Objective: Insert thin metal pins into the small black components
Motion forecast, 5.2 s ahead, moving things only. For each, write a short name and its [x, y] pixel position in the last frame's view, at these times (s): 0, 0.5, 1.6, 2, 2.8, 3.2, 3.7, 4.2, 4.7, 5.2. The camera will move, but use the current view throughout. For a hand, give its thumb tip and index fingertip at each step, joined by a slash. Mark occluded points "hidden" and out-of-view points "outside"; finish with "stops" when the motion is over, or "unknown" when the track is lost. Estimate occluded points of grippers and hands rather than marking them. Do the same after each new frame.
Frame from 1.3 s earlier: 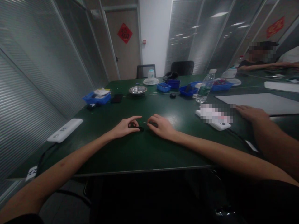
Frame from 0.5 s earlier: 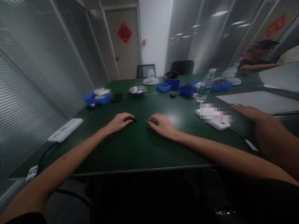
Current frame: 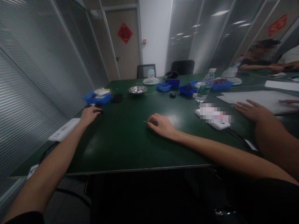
thin metal pin: [145, 121] [145, 122] [145, 123] [144, 123] [145, 127] [144, 127] [145, 122] [150, 115] [149, 116] [148, 117]
small black component: [100, 112] [99, 112] [112, 113] [117, 113] [141, 129] [141, 129] [141, 128] [149, 124] [116, 112] [99, 111]
right hand: [149, 124]/[149, 123] [149, 124]/[149, 123] [149, 125]/[149, 124] [148, 126]/[148, 124] [149, 130]/[148, 127] [148, 130]/[147, 128] [149, 124]/[149, 123] [153, 116]/[153, 117] [152, 117]/[153, 118] [152, 118]/[152, 119]

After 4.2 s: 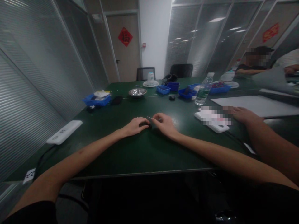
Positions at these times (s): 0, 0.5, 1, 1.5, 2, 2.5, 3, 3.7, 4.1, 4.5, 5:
thin metal pin: [150, 118] [149, 119] [149, 120] [149, 120] [148, 121] [146, 124] [146, 128] [145, 130] stops
small black component: [149, 126] [116, 115] [99, 113] [97, 114] [97, 115] [135, 124] [141, 132] stops
left hand: [148, 127]/[151, 125] [115, 116]/[118, 114] [98, 114]/[100, 113] [98, 113]/[98, 113] [98, 115]/[100, 114] [133, 124]/[135, 123] [141, 134]/[142, 129] [140, 131]/[141, 130] [139, 131]/[141, 130] [140, 132]/[142, 131] [141, 131]/[144, 130]
right hand: [153, 119]/[153, 120] [153, 120]/[153, 121] [152, 121]/[152, 122] [152, 122]/[152, 123] [152, 122]/[152, 123] [150, 125]/[150, 125] [151, 130]/[150, 129] [150, 132]/[149, 130] [150, 133]/[150, 131] [148, 134]/[148, 131] [148, 134]/[146, 131]

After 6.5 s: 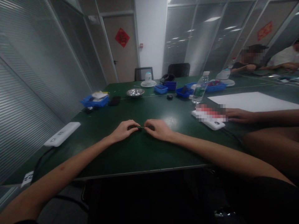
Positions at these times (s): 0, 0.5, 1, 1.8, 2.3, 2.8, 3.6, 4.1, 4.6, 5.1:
small black component: [140, 129] [140, 129] [140, 131] [141, 131] [129, 118] [130, 124] [113, 118] [99, 117] [97, 116] [95, 116]
left hand: [138, 129]/[141, 127] [138, 129]/[140, 128] [139, 130]/[142, 128] [141, 133]/[144, 127] [129, 119]/[130, 117] [129, 125]/[133, 122] [113, 120]/[117, 117] [101, 116]/[101, 115] [99, 112]/[99, 112] [94, 113]/[93, 112]

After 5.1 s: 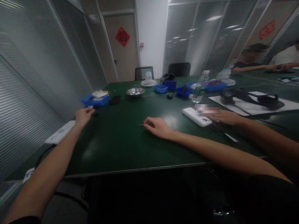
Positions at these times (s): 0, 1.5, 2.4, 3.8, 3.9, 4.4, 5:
small black component: [95, 115] [95, 115] [134, 123] [140, 130] [140, 130] [140, 129] [142, 128]
left hand: [94, 111]/[93, 110] [95, 115]/[94, 112] [132, 124]/[135, 123] [138, 130]/[141, 129] [138, 129]/[141, 129] [141, 130]/[144, 122] [141, 130]/[144, 128]

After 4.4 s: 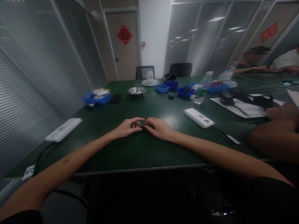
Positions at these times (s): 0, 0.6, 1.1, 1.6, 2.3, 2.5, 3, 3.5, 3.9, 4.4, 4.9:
thin metal pin: [144, 125] [147, 120] [146, 121] [146, 121] [145, 122] [145, 122] [145, 122] [145, 123] [145, 123] [144, 123] [143, 126]
small black component: [141, 129] [143, 128] [130, 116] [106, 112] [106, 112] [105, 112] [104, 112] [103, 112] [103, 112] [120, 115] [139, 127]
left hand: [142, 130]/[145, 121] [142, 130]/[145, 128] [129, 118]/[131, 115] [106, 112]/[106, 111] [107, 113]/[106, 111] [106, 112]/[106, 111] [103, 112]/[106, 110] [102, 112]/[105, 112] [102, 112]/[106, 110] [120, 116]/[122, 112] [138, 128]/[142, 121]
right hand: [146, 128]/[146, 127] [150, 122]/[150, 122] [149, 123]/[150, 122] [149, 123]/[149, 123] [149, 124]/[149, 123] [149, 124]/[149, 124] [149, 124]/[149, 124] [149, 124]/[149, 124] [149, 125]/[149, 124] [148, 126]/[148, 125] [148, 128]/[146, 126]

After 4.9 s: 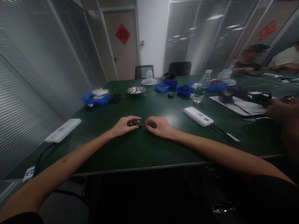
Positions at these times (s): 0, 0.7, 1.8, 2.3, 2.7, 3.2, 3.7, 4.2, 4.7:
thin metal pin: [143, 125] [142, 127] [147, 118] [148, 119] stops
small black component: [140, 126] [141, 128] [146, 130] [109, 111] [102, 112] [99, 112] stops
left hand: [138, 127]/[142, 120] [139, 128]/[141, 127] [143, 131]/[148, 128] [109, 112]/[111, 109] [99, 113]/[103, 110] [97, 113]/[99, 110] [93, 110]/[93, 105] [95, 109]/[97, 107] [98, 110]/[98, 109]
right hand: [148, 127]/[147, 125] [147, 129]/[145, 127] [150, 119]/[151, 119] [150, 120]/[150, 120] stops

